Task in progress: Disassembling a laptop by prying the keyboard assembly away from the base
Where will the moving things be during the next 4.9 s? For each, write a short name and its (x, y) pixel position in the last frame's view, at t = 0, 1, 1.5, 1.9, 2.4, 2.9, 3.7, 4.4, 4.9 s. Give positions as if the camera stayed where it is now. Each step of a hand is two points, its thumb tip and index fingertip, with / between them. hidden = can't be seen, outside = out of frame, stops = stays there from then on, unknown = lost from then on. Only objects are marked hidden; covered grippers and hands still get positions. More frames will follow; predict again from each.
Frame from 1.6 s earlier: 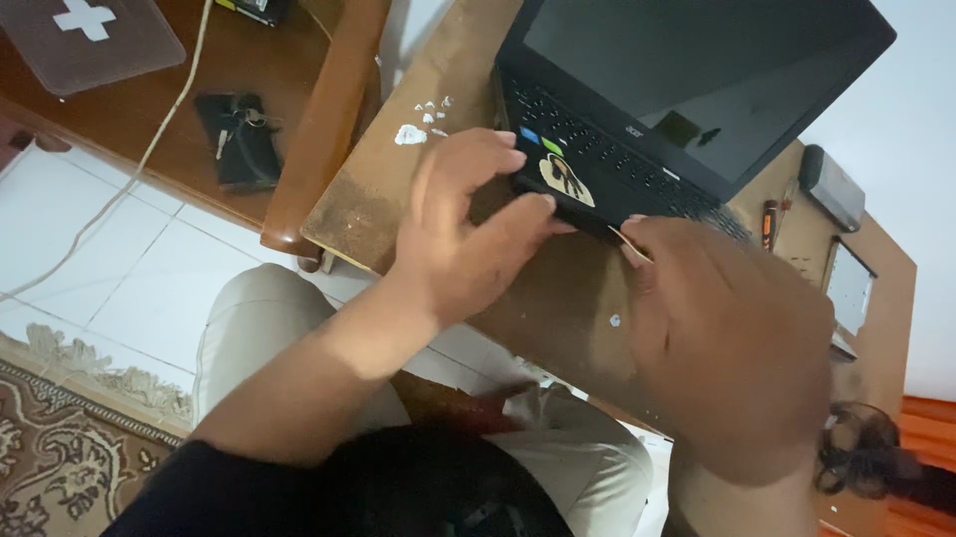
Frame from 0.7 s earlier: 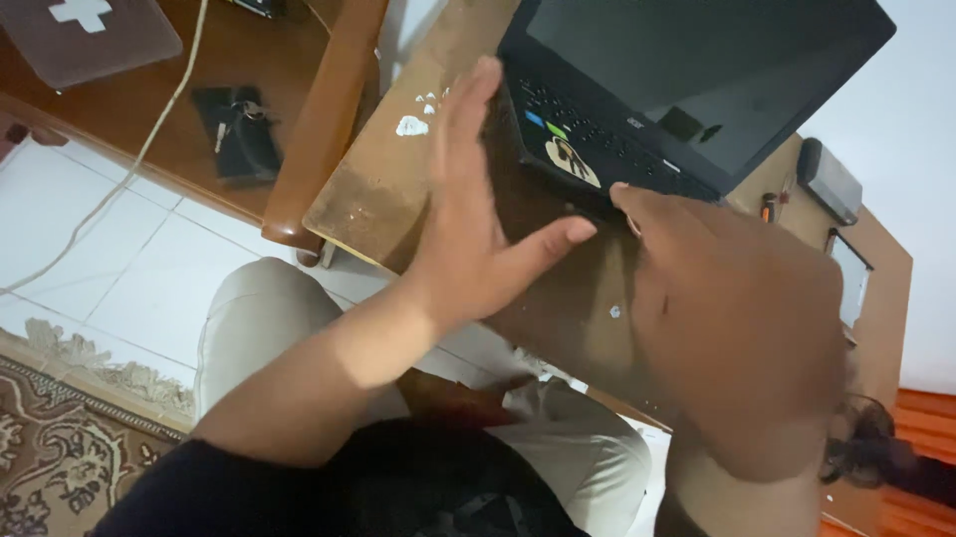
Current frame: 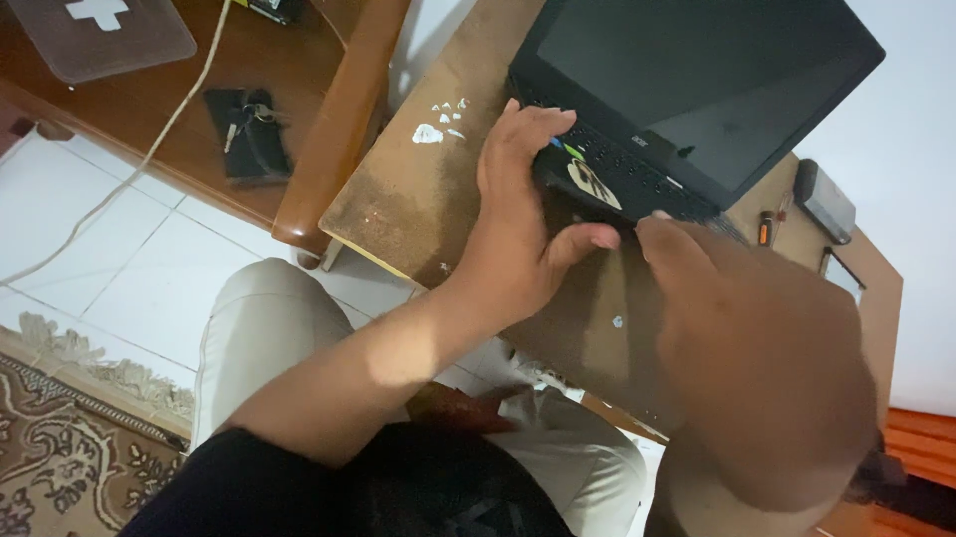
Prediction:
black Acer laptop: (654, 143) (658, 153) (679, 159) (713, 176) (697, 182) (699, 186) (688, 176) (685, 171) (668, 162)
orange plastic card: hidden (701, 284) (797, 305) (865, 319) (790, 302) (802, 321) (705, 324) stops
left hand: (613, 236)/(565, 125) (608, 239)/(565, 131) (607, 244)/(567, 137) (610, 246)/(577, 136) (599, 247)/(564, 135) (600, 246)/(566, 138) (625, 213)/(609, 204) (582, 225)/(560, 226) (542, 202)/(586, 203)
right hand: (700, 281)/(669, 257) (742, 303)/(691, 265) (761, 272)/(761, 228) (798, 309)/(820, 272) (753, 307)/(736, 265) (761, 324)/(759, 270) (714, 345)/(707, 276) (719, 350)/(700, 289) (725, 347)/(698, 284)

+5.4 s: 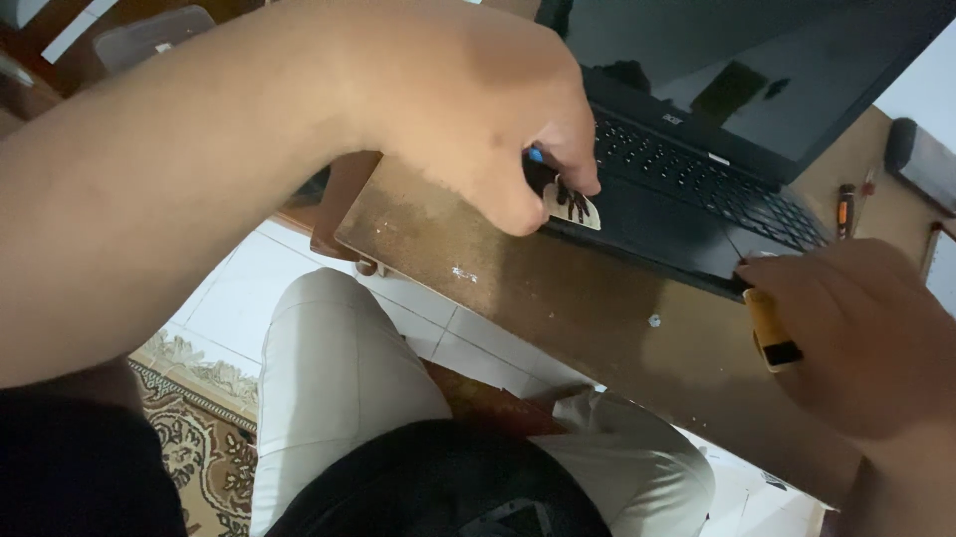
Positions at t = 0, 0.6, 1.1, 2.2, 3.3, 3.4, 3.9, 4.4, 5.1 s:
black Acer laptop: (687, 134) (687, 141) (690, 144) (712, 140) (718, 142) (723, 138) (719, 138) (721, 136) (724, 154)
orange plastic card: (771, 330) (749, 338) (771, 323) (742, 304) (694, 254) (700, 254) (681, 254) (720, 244) (938, 318)
left hand: (527, 198)/(578, 197) (495, 220)/(587, 191) (472, 177)/(616, 195) (653, 201)/(651, 236) (654, 195)/(650, 205) (643, 196)/(625, 172) (640, 211)/(539, 85) (642, 225)/(559, 107) (635, 229)/(557, 102)
right hand: (782, 331)/(746, 270) (765, 349)/(734, 281) (777, 337)/(743, 259) (755, 335)/(733, 232) (727, 264)/(704, 233) (746, 258)/(711, 240) (699, 246)/(697, 233) (737, 252)/(709, 230) (911, 297)/(889, 284)

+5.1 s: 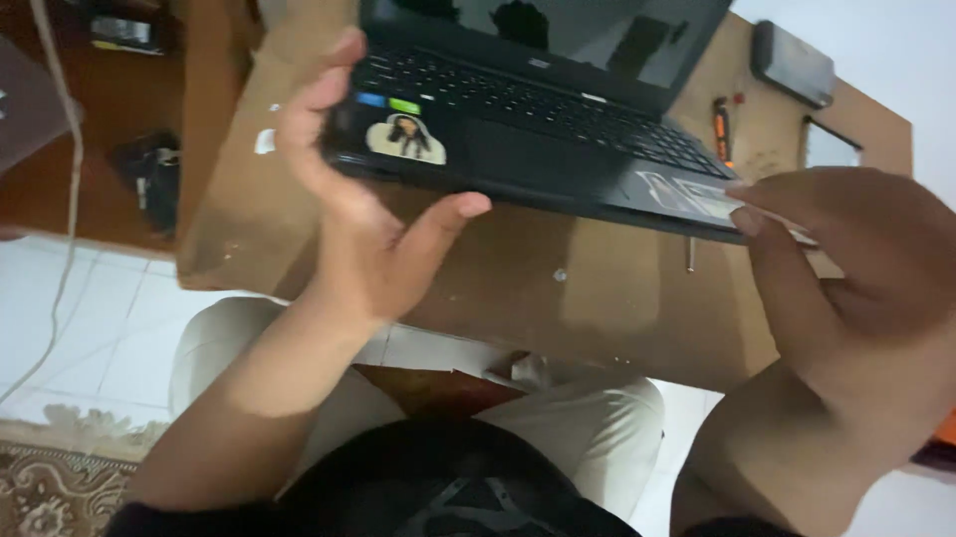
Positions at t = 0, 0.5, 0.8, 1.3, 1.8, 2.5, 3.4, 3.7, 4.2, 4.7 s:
orange plastic card: (780, 225) (683, 236) (606, 237) (555, 238) (597, 230) (491, 214) (489, 219) (487, 231) (503, 216) (525, 179)
left hand: (472, 202)/(335, 77) (464, 199)/(329, 75) (467, 204)/(340, 97) (478, 209)/(362, 141) (475, 214)/(360, 145) (475, 215)/(360, 122) (439, 188)/(445, 200) (417, 186)/(422, 200) (435, 208)/(443, 217) (422, 148)/(434, 187)
right hand: (754, 210)/(734, 201) (722, 242)/(692, 224) (650, 237)/(618, 220) (591, 231)/(571, 223) (632, 234)/(596, 212) (509, 195)/(490, 180) (585, 228)/(557, 255) (506, 220)/(496, 208) (574, 265)/(520, 180) (584, 188)/(529, 173)

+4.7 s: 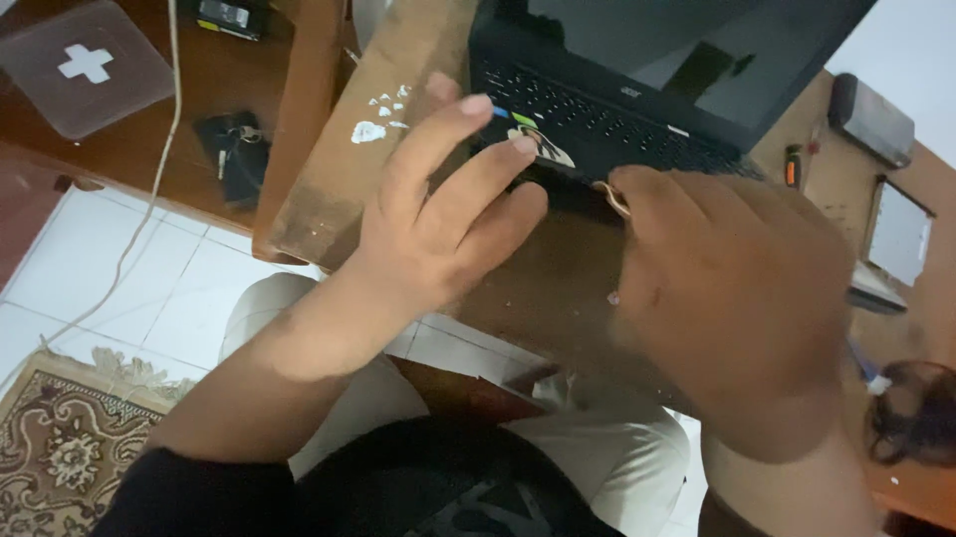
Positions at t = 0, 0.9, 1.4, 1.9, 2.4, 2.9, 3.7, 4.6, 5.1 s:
black Acer laptop: (639, 110) (648, 119) (628, 129) (605, 155) (615, 164) (606, 180) (599, 186) (613, 202) (603, 200)
orange plastic card: (614, 198) (748, 264) (684, 289) (705, 324) (729, 334) (598, 298) (825, 390) (716, 327) (723, 340)
left hand: (525, 156)/(530, 194) (499, 171)/(505, 212) (343, 233)/(377, 239) (389, 226)/(394, 236) (461, 248)/(442, 220) (455, 258)/(439, 237) (445, 271)/(433, 257) (439, 265)/(437, 247) (439, 273)/(437, 252)
right hand: (672, 215)/(619, 194) (754, 233)/(740, 258) (790, 329)/(751, 298) (767, 370)/(744, 331) (772, 382)/(774, 343) (674, 334)/(665, 320) (844, 444)/(812, 424) (715, 362)/(743, 319) (649, 333)/(648, 272)

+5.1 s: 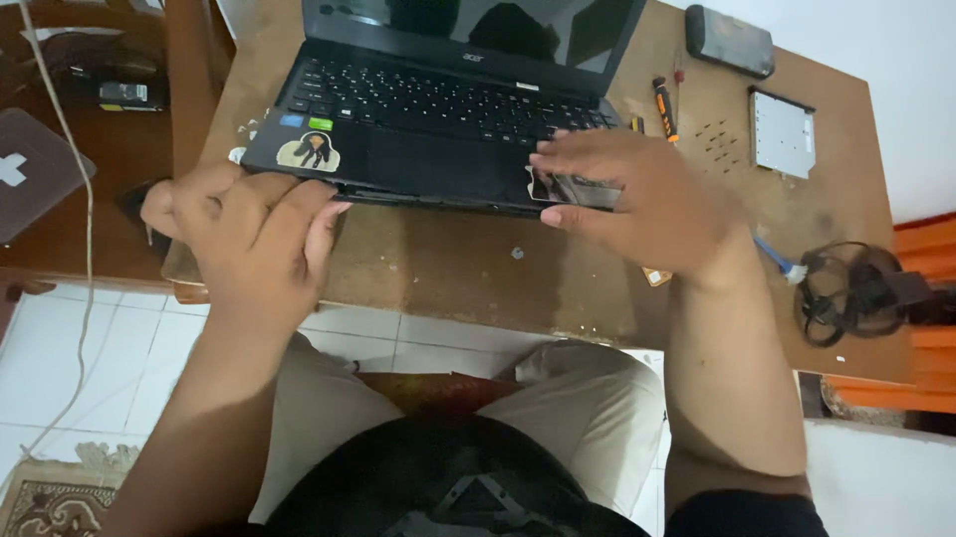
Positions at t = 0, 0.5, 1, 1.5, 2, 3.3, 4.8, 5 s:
black Acer laptop: (460, 97) (464, 96) (472, 94) (471, 104) (481, 107) (500, 87) (480, 90) (482, 90)
left hand: (330, 200)/(329, 188) (341, 196)/(329, 189) (333, 182)/(290, 162) (323, 140)/(280, 183) (331, 142)/(314, 152) (370, 223)/(329, 180) (365, 229)/(310, 192) (366, 229)/(303, 190)
right hand: (547, 216)/(533, 164) (583, 216)/(540, 170) (583, 212)/(541, 172) (569, 205)/(549, 173) (689, 214)/(680, 185) (641, 253)/(631, 218) (601, 177)/(639, 198) (603, 179)/(633, 198)

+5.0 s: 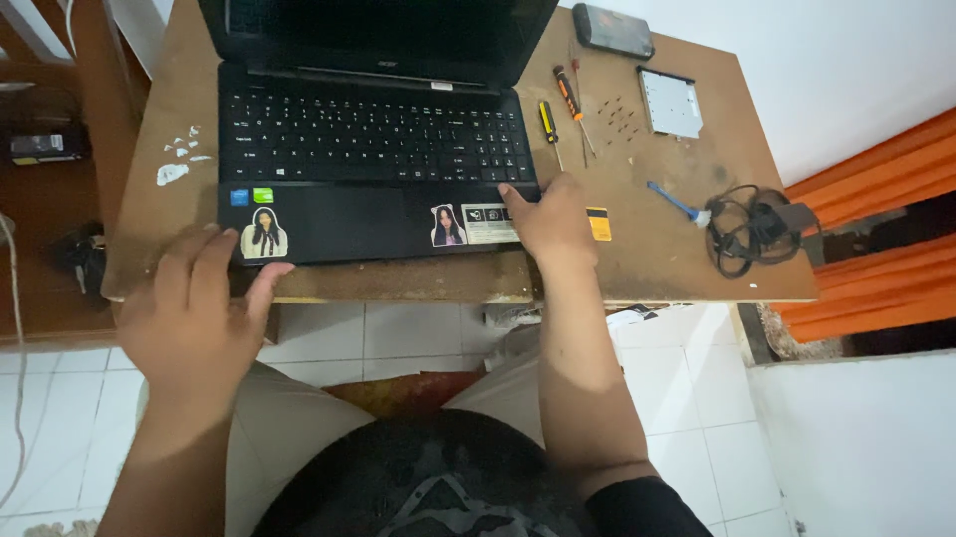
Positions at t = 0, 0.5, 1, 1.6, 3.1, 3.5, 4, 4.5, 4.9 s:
black Acer laptop: (379, 125) (387, 125) (391, 126) (391, 126) (403, 110) stops
left hand: (293, 262)/(226, 238) (290, 265)/(201, 222) (290, 267)/(224, 218) (287, 264)/(228, 221) (551, 255)/(560, 236) (549, 251)/(556, 236) (551, 254)/(548, 236) (561, 253)/(546, 238) (555, 251)/(554, 231)
right hand: (505, 185)/(537, 197) (512, 185)/(537, 204) (499, 190)/(534, 190) (522, 251)/(547, 241) (548, 252)/(577, 242) (550, 250)/(574, 242) (555, 252)/(581, 249) (555, 249)/(582, 254) (558, 249)/(575, 245)

